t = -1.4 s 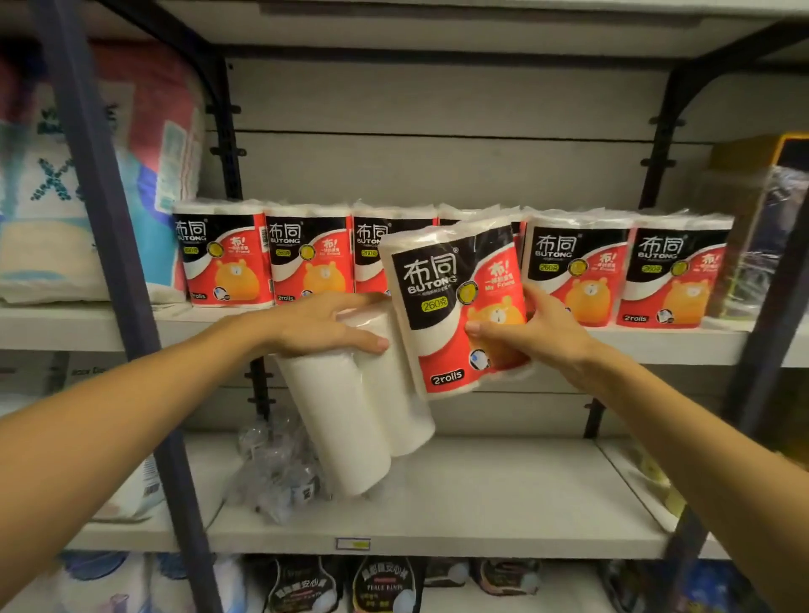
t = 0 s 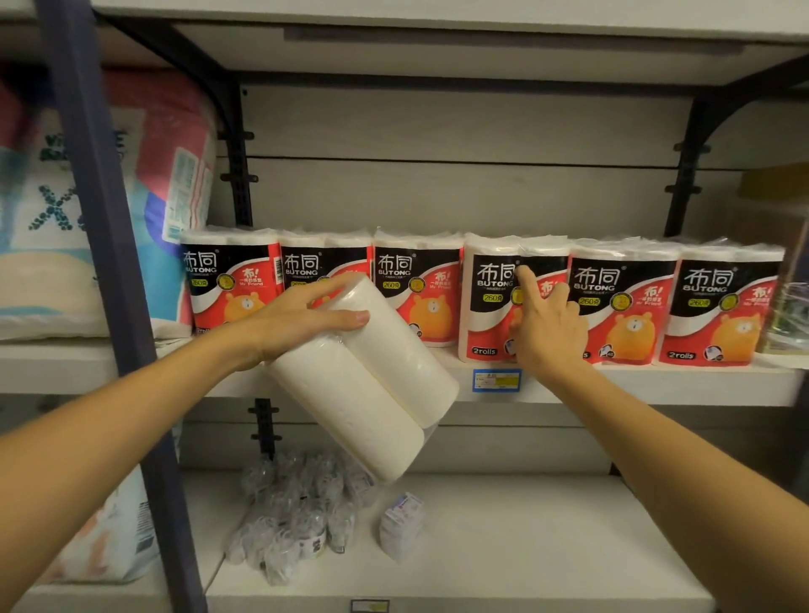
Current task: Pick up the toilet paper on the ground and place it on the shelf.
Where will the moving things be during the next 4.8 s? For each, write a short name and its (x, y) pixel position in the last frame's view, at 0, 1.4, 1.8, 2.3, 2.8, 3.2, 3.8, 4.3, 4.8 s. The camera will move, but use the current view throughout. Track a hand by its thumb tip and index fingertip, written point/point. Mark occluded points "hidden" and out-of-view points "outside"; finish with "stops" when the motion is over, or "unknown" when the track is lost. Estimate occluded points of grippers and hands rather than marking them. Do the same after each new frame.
red and black toilet paper two-pack: (360, 377) (406, 296) (414, 283) (420, 298) (425, 298) (423, 297) (412, 299) stops
left hand: (372, 315)/(369, 271) (355, 356)/(389, 363) (288, 360)/(323, 333) (317, 362)/(341, 330) (320, 348)/(335, 318) (314, 367)/(328, 333) (247, 388)/(242, 383) outside outside
right hand: (520, 331)/(523, 270) (423, 274)/(437, 253) (398, 279)/(406, 214) (400, 281)/(391, 230) (410, 276)/(392, 234) (425, 287)/(403, 236) (299, 312)/(313, 311) (150, 538)/(172, 530) outside

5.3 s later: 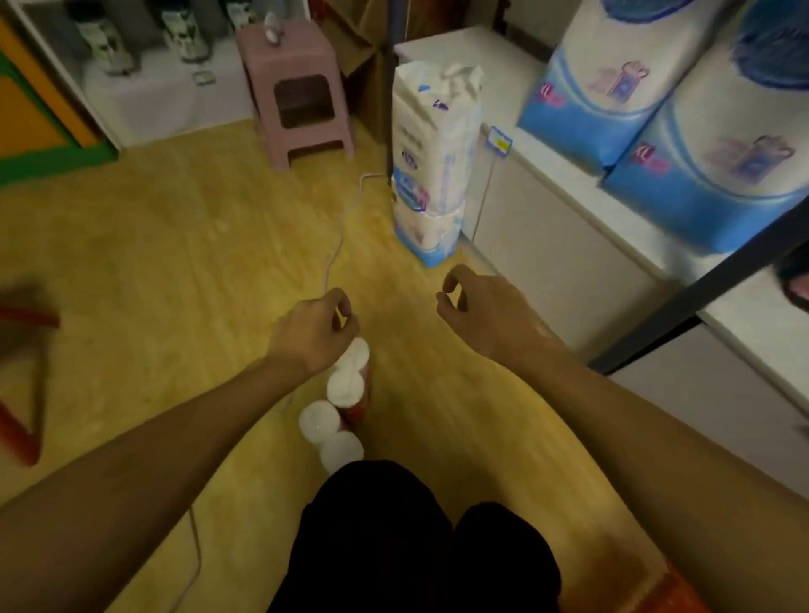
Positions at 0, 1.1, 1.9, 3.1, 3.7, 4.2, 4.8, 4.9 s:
red and black toilet paper two-pack: (350, 378) (353, 375) (453, 243) hidden hidden hidden hidden hidden
red and black toilet paper two-pack: (331, 437) (330, 446) (344, 256) hidden hidden hidden hidden hidden
left hand: (356, 315)/(347, 315) (348, 423)/(323, 398) (387, 268)/(393, 235) unknown
right hand: (437, 290)/(444, 285) (357, 391)/(328, 381) (465, 267)/(478, 215) unknown

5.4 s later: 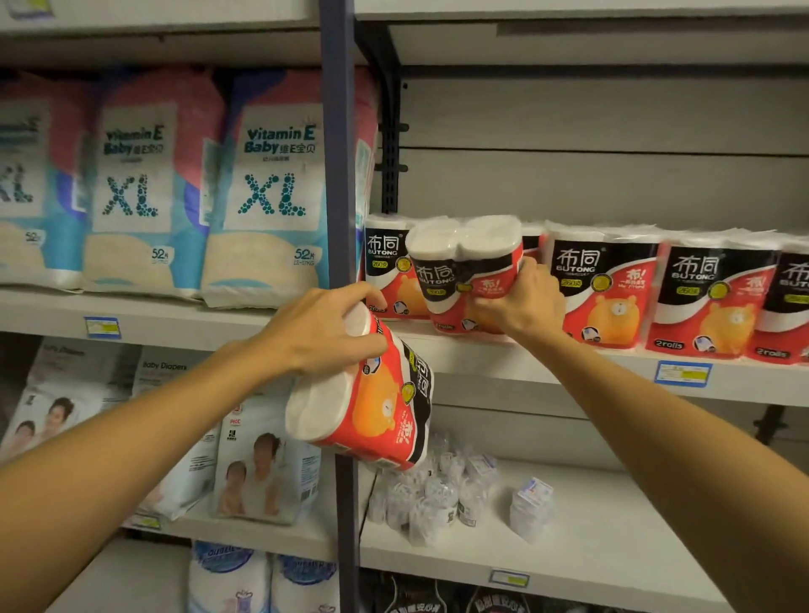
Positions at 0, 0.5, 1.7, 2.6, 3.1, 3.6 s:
red and black toilet paper two-pack: (468, 276) (491, 279) stops
red and black toilet paper two-pack: (363, 392) (372, 388) (430, 349) (400, 272) stops
left hand: (380, 339)/(386, 306) (391, 338)/(397, 306) (387, 318)/(378, 278) (343, 346)/(347, 322) (335, 364)/(341, 343) (394, 339)/(398, 325)
right hand: (457, 296)/(506, 276) (502, 296)/(482, 219) (448, 324)/(457, 299) (394, 271)/(380, 216) (403, 275)/(377, 213) (440, 270)/(443, 249)

